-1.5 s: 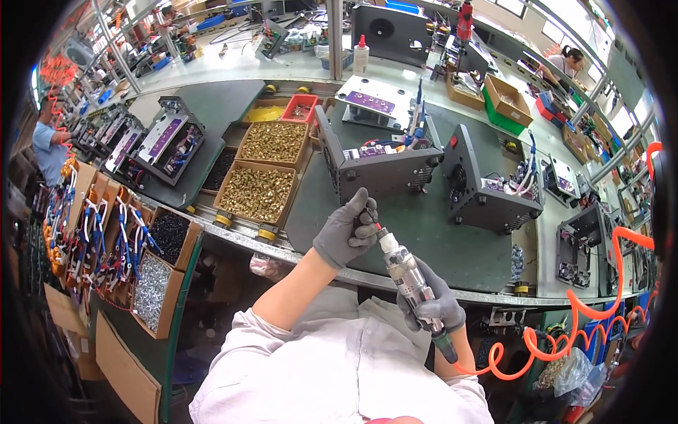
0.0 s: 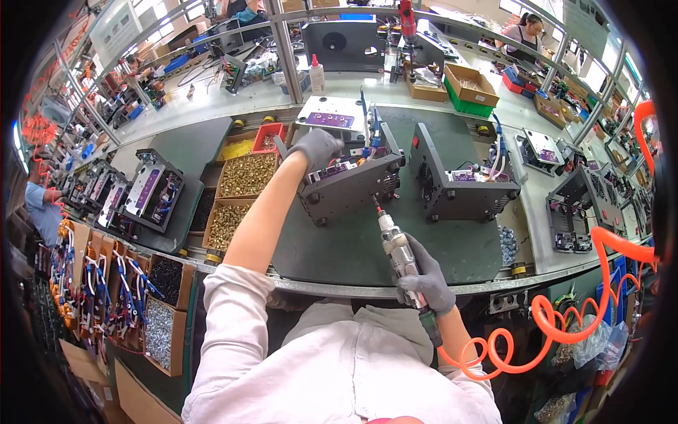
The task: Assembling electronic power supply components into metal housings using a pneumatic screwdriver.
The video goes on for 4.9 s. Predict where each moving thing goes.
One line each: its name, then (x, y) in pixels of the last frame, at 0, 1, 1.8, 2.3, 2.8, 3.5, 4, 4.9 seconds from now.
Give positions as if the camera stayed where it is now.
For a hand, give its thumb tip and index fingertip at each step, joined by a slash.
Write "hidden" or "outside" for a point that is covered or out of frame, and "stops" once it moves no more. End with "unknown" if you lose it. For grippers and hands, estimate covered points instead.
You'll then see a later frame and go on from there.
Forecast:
silver pneumatic screwdriver with orange coiled hose: (404, 261) (398, 252) (398, 275) (388, 282) (397, 262) (398, 260) (401, 263) (400, 248)
left hand: (338, 150)/(340, 151) (346, 138)/(345, 144) (345, 195)/(362, 212) (352, 220)/(361, 230) (326, 243)/(336, 240) (324, 235)/(335, 239) (327, 241)/(338, 245) (388, 277)/(397, 283)
right hand: (404, 282)/(402, 234) (397, 262)/(393, 222) (413, 300)/(387, 255) (391, 307)/(393, 256) (388, 274)/(399, 234) (391, 268)/(395, 233) (399, 271)/(396, 239) (407, 273)/(394, 223)

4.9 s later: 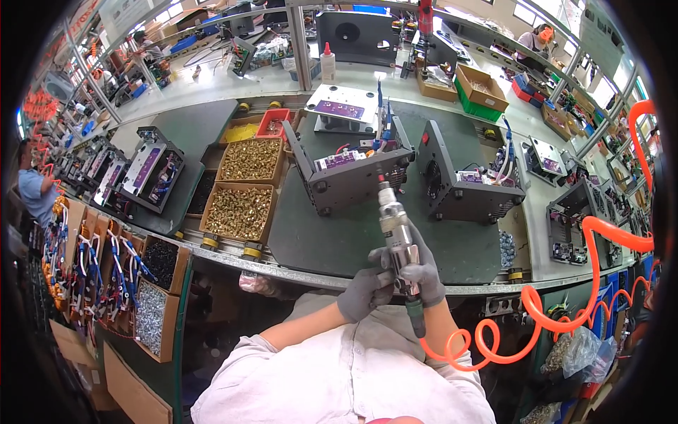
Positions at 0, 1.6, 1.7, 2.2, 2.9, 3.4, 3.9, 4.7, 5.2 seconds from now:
silver pneumatic screwdriver with orange coiled hose: (402, 244) (400, 257) (400, 258) (397, 255) (380, 279) (377, 290) (373, 266) (372, 287) (367, 289)
left hand: (387, 272)/(396, 279) (343, 148)/(338, 151) (344, 149)/(338, 152) (345, 148)/(337, 152) (307, 205)/(320, 212) (326, 219)/(335, 228) (317, 231)/(329, 231) (313, 221)/(327, 227) (322, 226)/(332, 233)
right hand: (409, 270)/(397, 217) (398, 271)/(398, 230) (399, 272)/(398, 232) (396, 269)/(395, 231) (387, 301)/(374, 252) (377, 314)/(374, 261) (369, 284)/(377, 239) (375, 309)/(366, 261) (371, 315)/(371, 260)

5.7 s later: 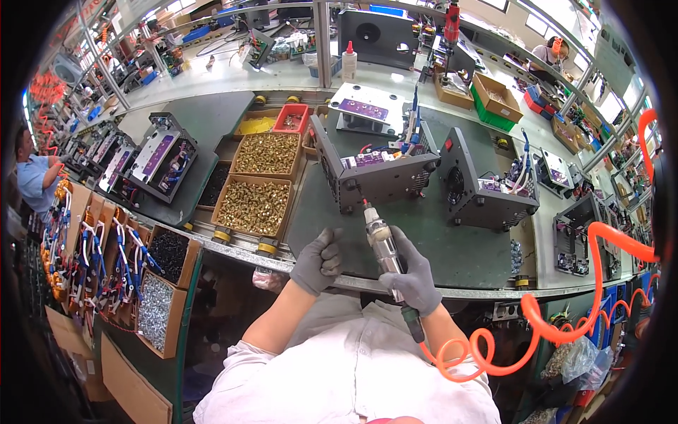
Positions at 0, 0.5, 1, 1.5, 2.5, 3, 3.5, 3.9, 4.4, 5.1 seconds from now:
silver pneumatic screwdriver with orange coiled hose: (389, 259) (395, 284) (424, 299) (468, 304) (500, 281) (500, 276) (502, 280) (479, 299) (474, 300) (475, 303)
left hand: (326, 232)/(341, 232) (332, 223)/(346, 222) (381, 216)/(392, 220) (450, 226)/(450, 232) (508, 186)/(477, 183) (506, 189)/(478, 184) (482, 136)/(486, 135) (442, 199)/(451, 206) (445, 228)/(452, 219) (440, 225)/(463, 219)
right hand: (384, 278)/(392, 231) (401, 308)/(393, 255) (427, 326)/(421, 271) (466, 328)/(467, 281) (499, 298)/(501, 260) (500, 292)/(502, 254) (505, 294)/(503, 255) (484, 321)/(476, 272) (478, 326)/(471, 274) (472, 326)/(481, 274)

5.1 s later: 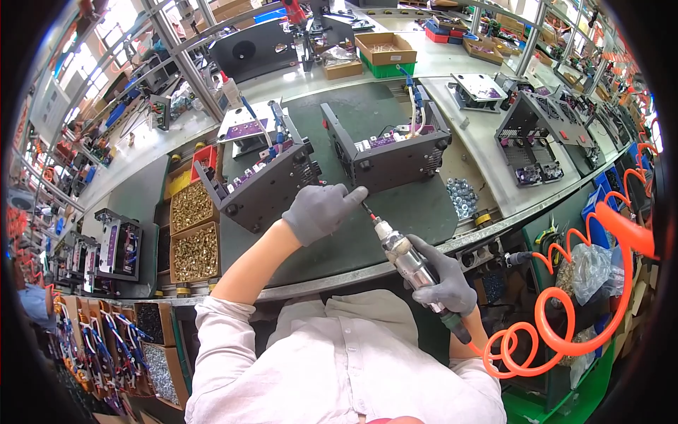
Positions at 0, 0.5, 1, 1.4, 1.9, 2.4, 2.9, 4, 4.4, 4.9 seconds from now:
silver pneumatic screwdriver with orange coiled hose: (413, 269) (407, 239) (407, 247) (400, 267) (416, 258) (431, 239) (430, 238) (407, 276) (405, 272) (407, 248)
left hand: (343, 206)/(362, 190) (358, 155)/(360, 148) (326, 180)/(338, 182) (336, 186)/(352, 198) (359, 203)/(372, 215) (341, 224)/(352, 219) (325, 222)/(337, 223) (352, 203)/(365, 211) (361, 203)/(373, 212) (360, 158)/(357, 149)
right hand: (417, 296)/(411, 236) (404, 258)/(407, 208) (412, 267)/(403, 218) (406, 290)/(392, 238) (416, 280)/(414, 231) (433, 253)/(432, 215) (432, 252)/(429, 214) (411, 295)/(403, 245) (403, 293)/(404, 242) (404, 262)/(412, 220)

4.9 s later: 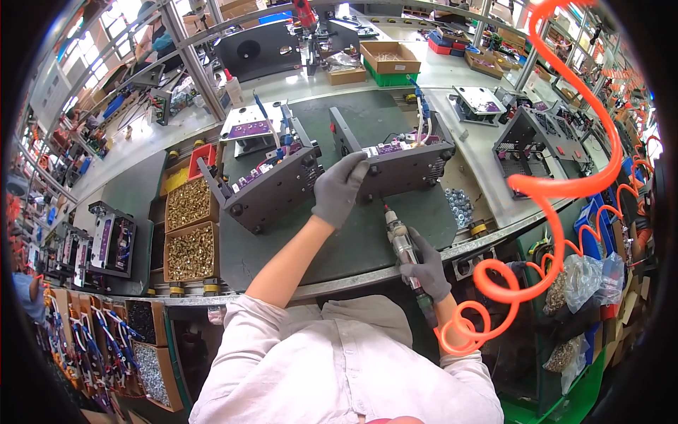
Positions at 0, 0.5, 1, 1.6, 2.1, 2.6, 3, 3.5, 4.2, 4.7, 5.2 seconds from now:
silver pneumatic screwdriver with orange coiled hose: (406, 254) (403, 252) (409, 262) (456, 213) (458, 207) (417, 206) (414, 206) (418, 223) (425, 217) (431, 232) (418, 224)
dark metal power supply housing: (266, 182) (266, 182) (266, 182) (266, 182) (266, 182) (266, 188) (246, 232) (235, 240) (267, 243) (305, 242) (314, 225)
dark metal power supply housing: (395, 159) (390, 160) (381, 160) (381, 160) (381, 160) (387, 155) (381, 156) (313, 175) (305, 152) stops
left hand: (365, 165)/(362, 155) (366, 166)/(364, 155) (335, 204)/(338, 197) (140, 290)/(144, 283) (116, 291)/(116, 280) (220, 169)/(221, 172) (217, 267)/(208, 261) (229, 286)/(218, 278) (198, 275)/(193, 259) (231, 278)/(232, 275) (268, 263)/(265, 239)
right hand: (403, 269)/(410, 227) (398, 266)/(405, 226) (407, 271)/(410, 233) (451, 236)/(454, 210) (433, 213)/(442, 186) (357, 152)/(368, 133) (355, 156)/(361, 142) (407, 170)/(402, 157) (405, 239)/(402, 228) (424, 238)/(435, 203) (382, 221)/(396, 207)

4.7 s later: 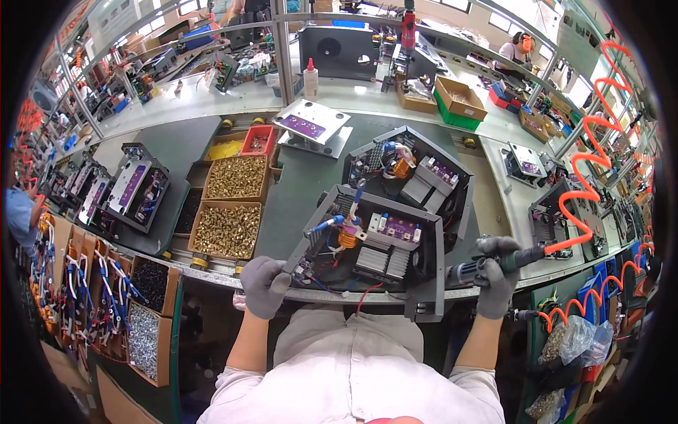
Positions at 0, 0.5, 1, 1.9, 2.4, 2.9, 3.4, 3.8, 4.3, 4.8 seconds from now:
silver pneumatic screwdriver with orange coiled hose: (487, 267) (470, 258) (490, 238) (489, 248) (519, 298) (502, 301) (520, 211) (480, 142) (457, 138) (429, 131)
dark metal power supply housing: (371, 250) (382, 236) (393, 225) stops
left hand: (287, 268)/(283, 264) (339, 262)/(339, 238) (312, 238)/(316, 222) (201, 209)/(212, 208) (353, 260)/(368, 271) (384, 241)/(403, 253) (384, 262)/(383, 248) (380, 208)/(380, 172) (393, 203)/(388, 174) (380, 188)/(383, 176)
right hand: (481, 271)/(497, 244) (440, 248)/(455, 239) (465, 236)/(476, 223) (465, 243)/(478, 229) (514, 297)/(549, 280) (487, 308)/(529, 284) (502, 207)/(529, 177) (455, 141)/(463, 115) (429, 151)/(435, 125) (400, 145)/(408, 123)

